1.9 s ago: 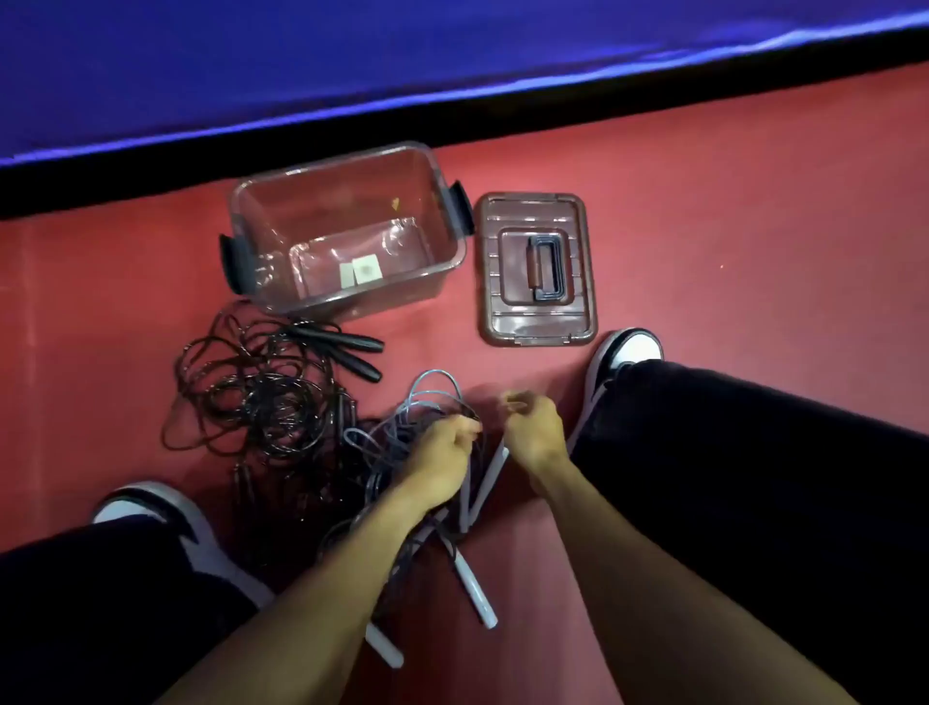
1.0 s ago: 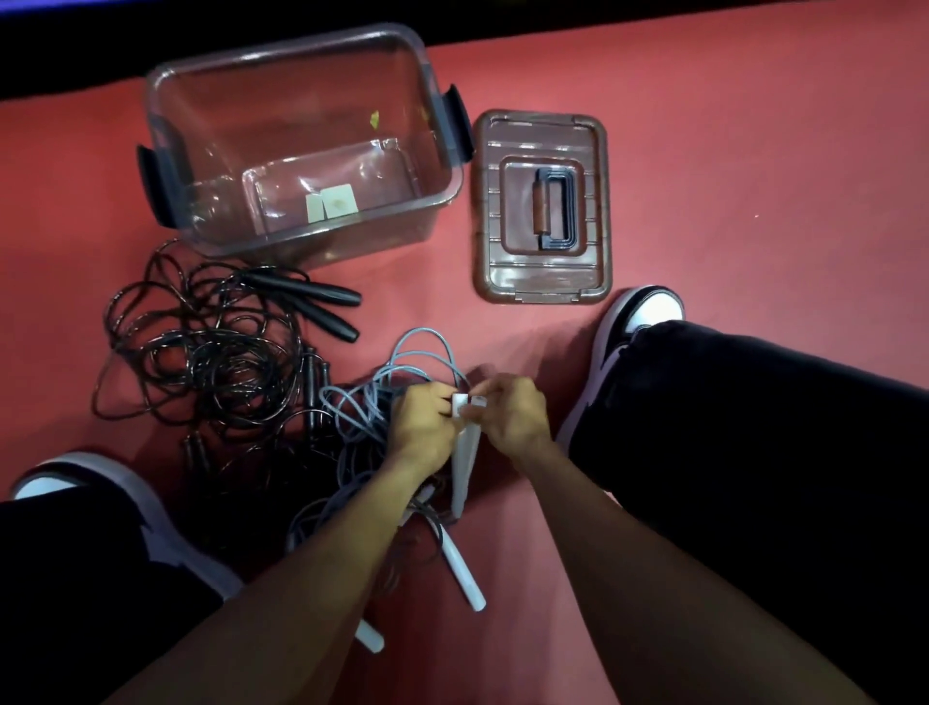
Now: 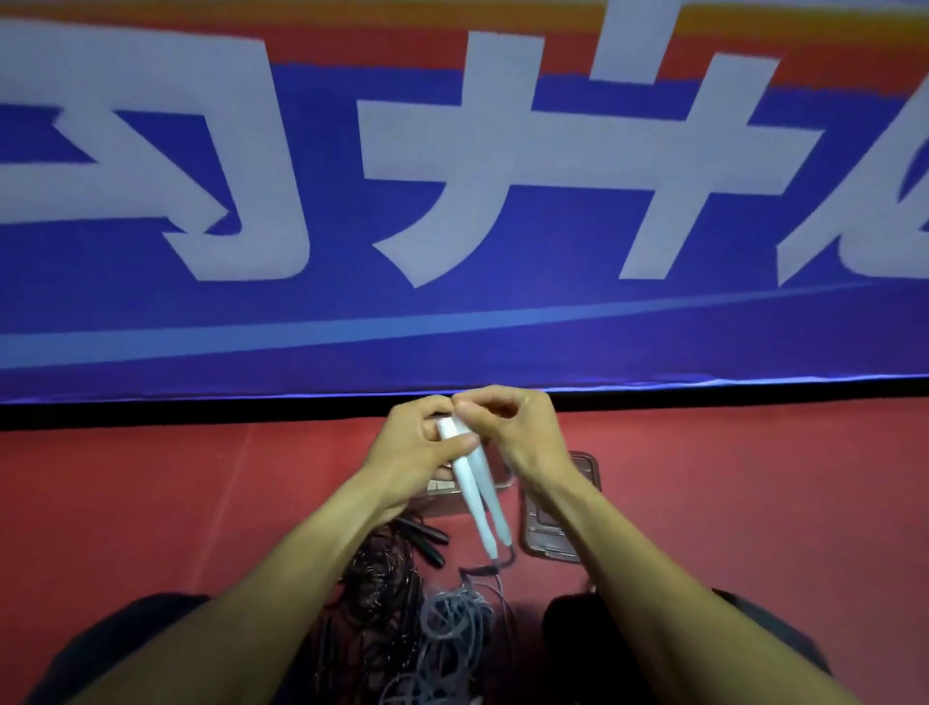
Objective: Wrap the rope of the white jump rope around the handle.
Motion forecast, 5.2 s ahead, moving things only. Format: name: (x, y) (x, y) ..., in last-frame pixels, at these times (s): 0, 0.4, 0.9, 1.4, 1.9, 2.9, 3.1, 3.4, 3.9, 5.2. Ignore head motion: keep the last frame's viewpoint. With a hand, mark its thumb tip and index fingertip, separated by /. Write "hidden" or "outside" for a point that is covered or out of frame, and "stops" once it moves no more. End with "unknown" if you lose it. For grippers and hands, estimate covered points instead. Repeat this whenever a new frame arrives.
white-handled jump rope with gray cord: (476, 487) (425, 405) (434, 445) (429, 423) (416, 439) (442, 427) (447, 442) (455, 432) (461, 433) (439, 430)
left hand: (476, 442)/(472, 423) (406, 383)/(405, 378) (455, 457)/(441, 442) (457, 431)/(425, 449) (447, 419)/(457, 413) (451, 390)/(474, 423) (471, 413)/(480, 433) (481, 429)/(459, 433) (488, 415)/(479, 429) (466, 416)/(463, 422)
right hand: (459, 411)/(454, 406) (448, 408)/(461, 438) (431, 423)/(444, 449) (447, 391)/(433, 391) (448, 377)/(430, 388) (468, 357)/(455, 398) (480, 363)/(462, 391) (466, 364)/(450, 395) (462, 365)/(456, 403) (449, 378)/(441, 377)

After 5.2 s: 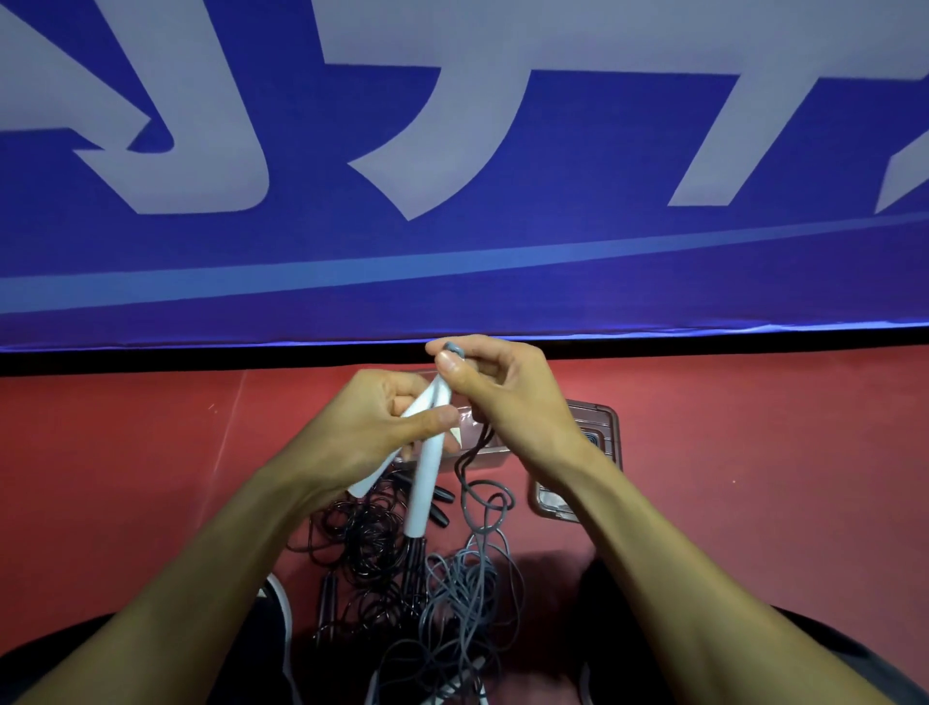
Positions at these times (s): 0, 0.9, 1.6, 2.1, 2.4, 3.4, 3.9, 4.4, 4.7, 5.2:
white-handled jump rope with gray cord: (425, 430) (442, 432) (456, 409) (441, 422) (453, 396) (461, 384) (451, 400) (428, 381) (447, 384) (444, 392)
left hand: (460, 413)/(458, 417) (483, 430)/(455, 436) (481, 420)/(460, 417) (465, 440)/(471, 432) (463, 423)/(434, 408) (475, 392)/(487, 381) (478, 420)/(461, 398) (452, 398)/(433, 387) (474, 384)/(478, 363) (470, 397)/(449, 397)
right hand: (439, 360)/(430, 356) (454, 366)/(484, 416) (457, 367)/(475, 417) (460, 355)/(482, 418) (456, 352)/(489, 418) (447, 364)/(489, 427) (453, 356)/(483, 431) (434, 363)/(464, 425) (445, 357)/(487, 429) (452, 343)/(505, 408)

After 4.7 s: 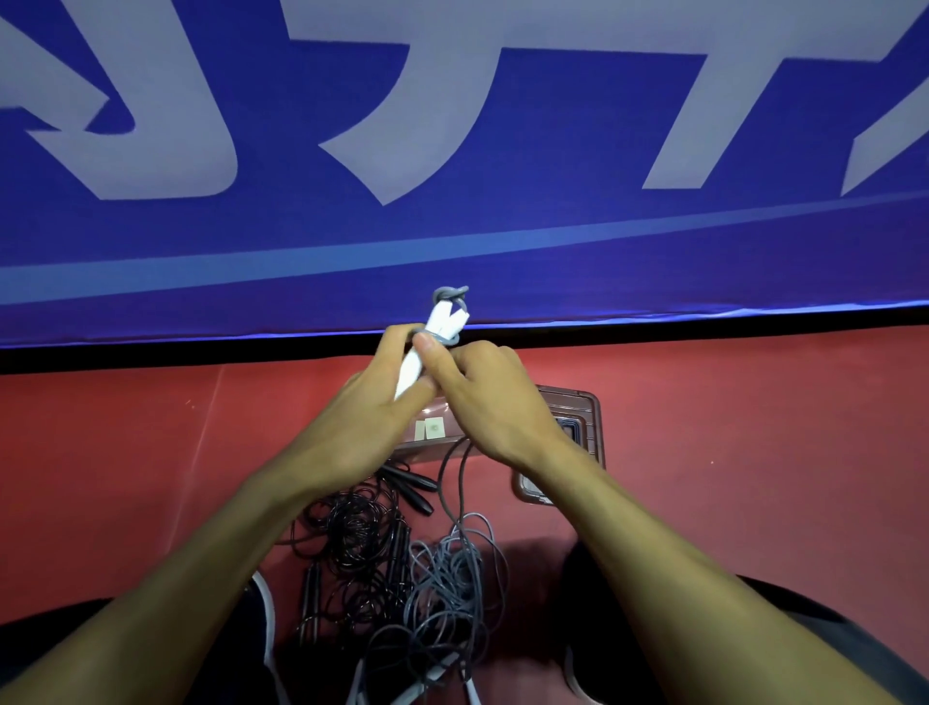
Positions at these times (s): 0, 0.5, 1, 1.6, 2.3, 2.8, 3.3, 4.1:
white-handled jump rope with gray cord: (418, 359) (415, 368) (414, 359) (414, 379) (428, 374) (395, 363) (417, 370) (416, 361)
left hand: (445, 358)/(449, 338) (442, 372)/(421, 374) (433, 357)/(432, 355) (442, 387)/(414, 384) (433, 371)/(450, 359) (419, 366)/(401, 352) (430, 397)/(444, 361) (430, 373)/(414, 351)
right hand: (415, 333)/(459, 404) (422, 318)/(476, 381) (420, 328)/(462, 394) (415, 333)/(452, 400) (426, 334)/(458, 396) (421, 332)/(458, 397) (397, 355)/(450, 411) (396, 354)/(458, 416)

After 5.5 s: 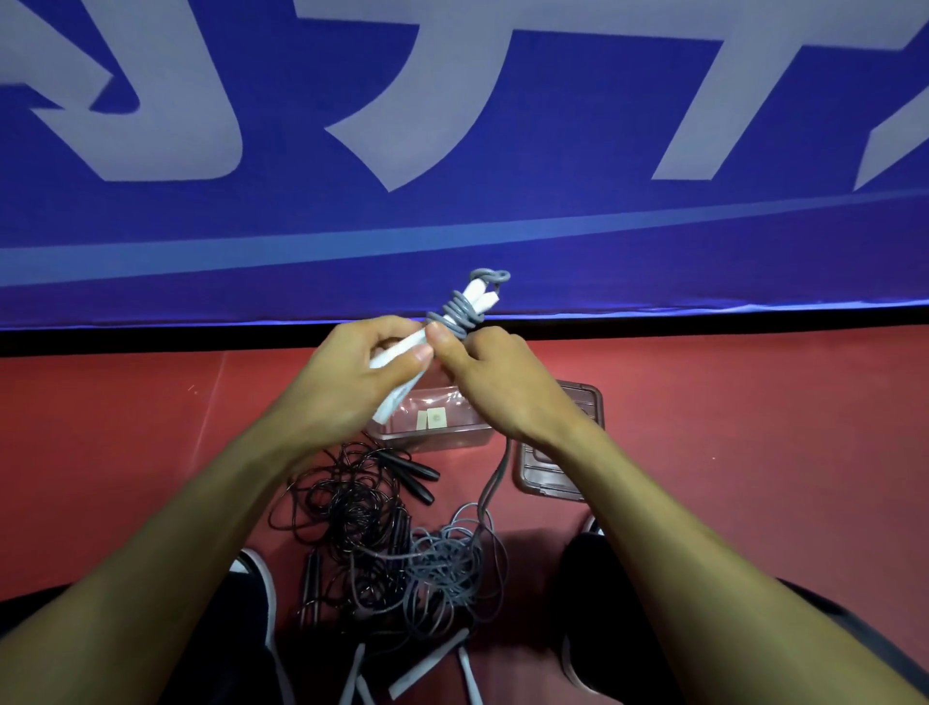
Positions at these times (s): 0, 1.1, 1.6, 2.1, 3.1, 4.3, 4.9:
white-handled jump rope with gray cord: (424, 346) (426, 342) (421, 347) (425, 340) (406, 338) (418, 344) (417, 340)
left hand: (434, 346)/(442, 342) (448, 358)/(460, 330) (455, 377)/(413, 362) (456, 373)/(446, 347) (447, 365)/(427, 332) (447, 376)/(423, 352) (429, 329)/(452, 349)
right hand: (426, 323)/(466, 386) (432, 310)/(467, 392) (403, 338)/(454, 393) (408, 336)/(468, 397) (413, 342)/(444, 394) (403, 343)/(455, 404) (428, 315)/(456, 395)

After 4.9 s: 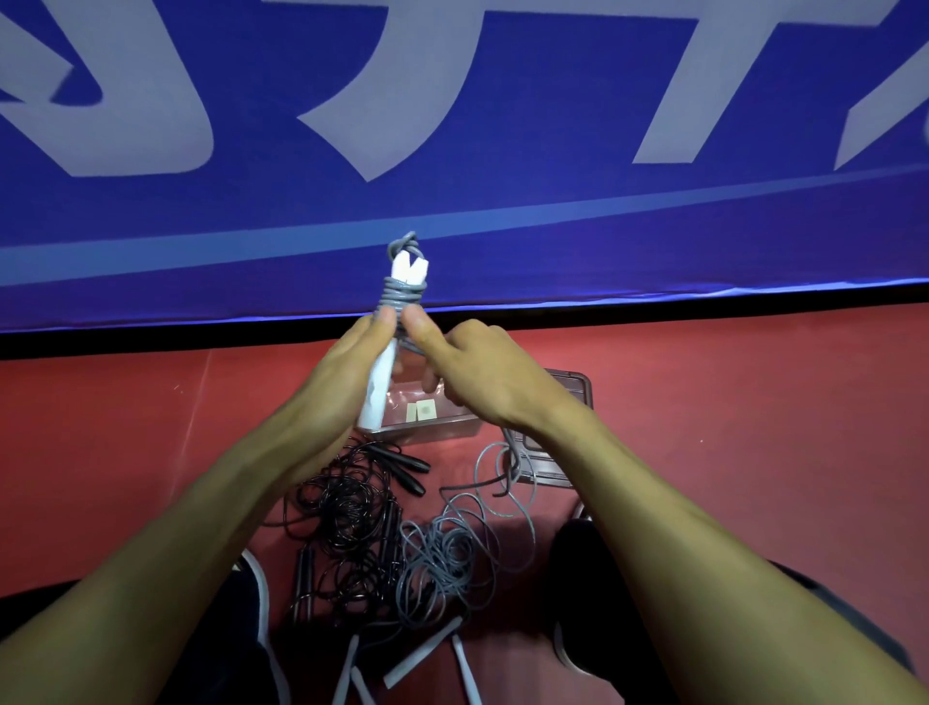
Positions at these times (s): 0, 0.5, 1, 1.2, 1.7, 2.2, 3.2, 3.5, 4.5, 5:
white-handled jump rope with gray cord: (392, 330) (390, 339) (371, 334) (378, 336) (377, 340) (357, 335) (382, 325) (380, 319) (392, 342) (383, 335)
left hand: (404, 319)/(428, 338) (434, 350)/(396, 339) (418, 349)/(410, 318) (404, 311)/(418, 330) (431, 342)/(388, 337) (420, 344)/(385, 320) (390, 314)/(406, 322) (394, 312)/(396, 312) (399, 334)/(411, 330) (410, 317)/(396, 309)
right hand: (400, 304)/(435, 385) (426, 359)/(436, 389) (406, 359)/(421, 397) (413, 354)/(427, 396) (413, 361)/(425, 405) (384, 378)/(405, 409) (415, 343)/(424, 395) (422, 348)/(431, 399) (403, 382)/(441, 399) (367, 393)/(438, 409)

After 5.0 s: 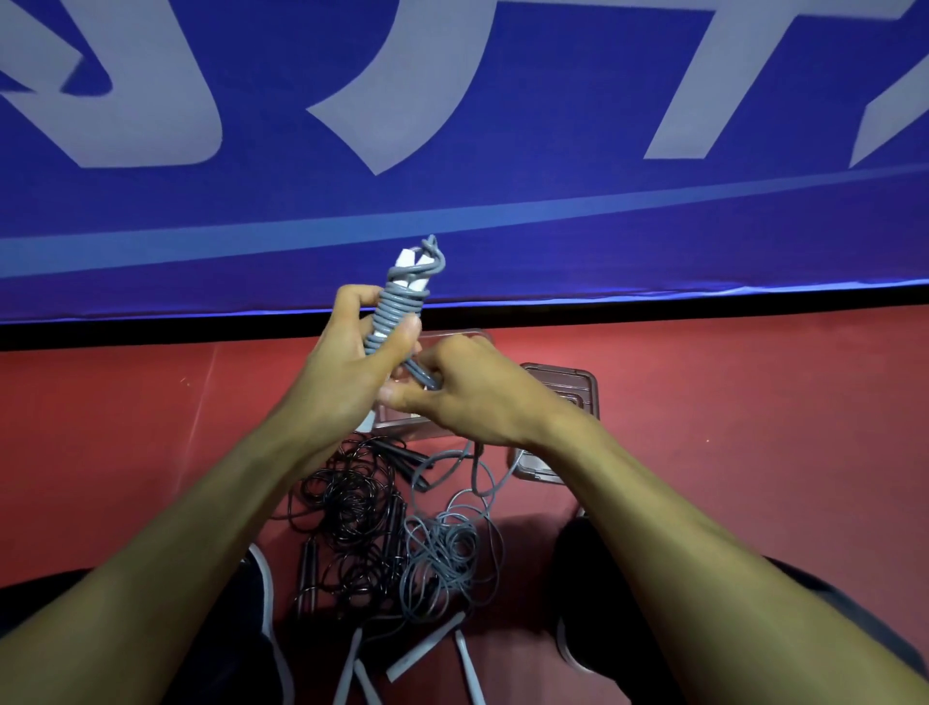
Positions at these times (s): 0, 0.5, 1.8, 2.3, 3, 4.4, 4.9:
left hand: (419, 310)/(404, 303) (431, 342)/(435, 321) (409, 294)/(420, 321) (431, 344)/(404, 320) (405, 315)/(407, 318) (438, 342)/(419, 316) (432, 356)/(403, 315)
right hand: (375, 386)/(447, 403) (387, 382)/(445, 402) (386, 374)/(440, 395) (388, 378)/(438, 401) (408, 359)/(434, 398) (432, 385)/(449, 400) (441, 392)/(457, 393)

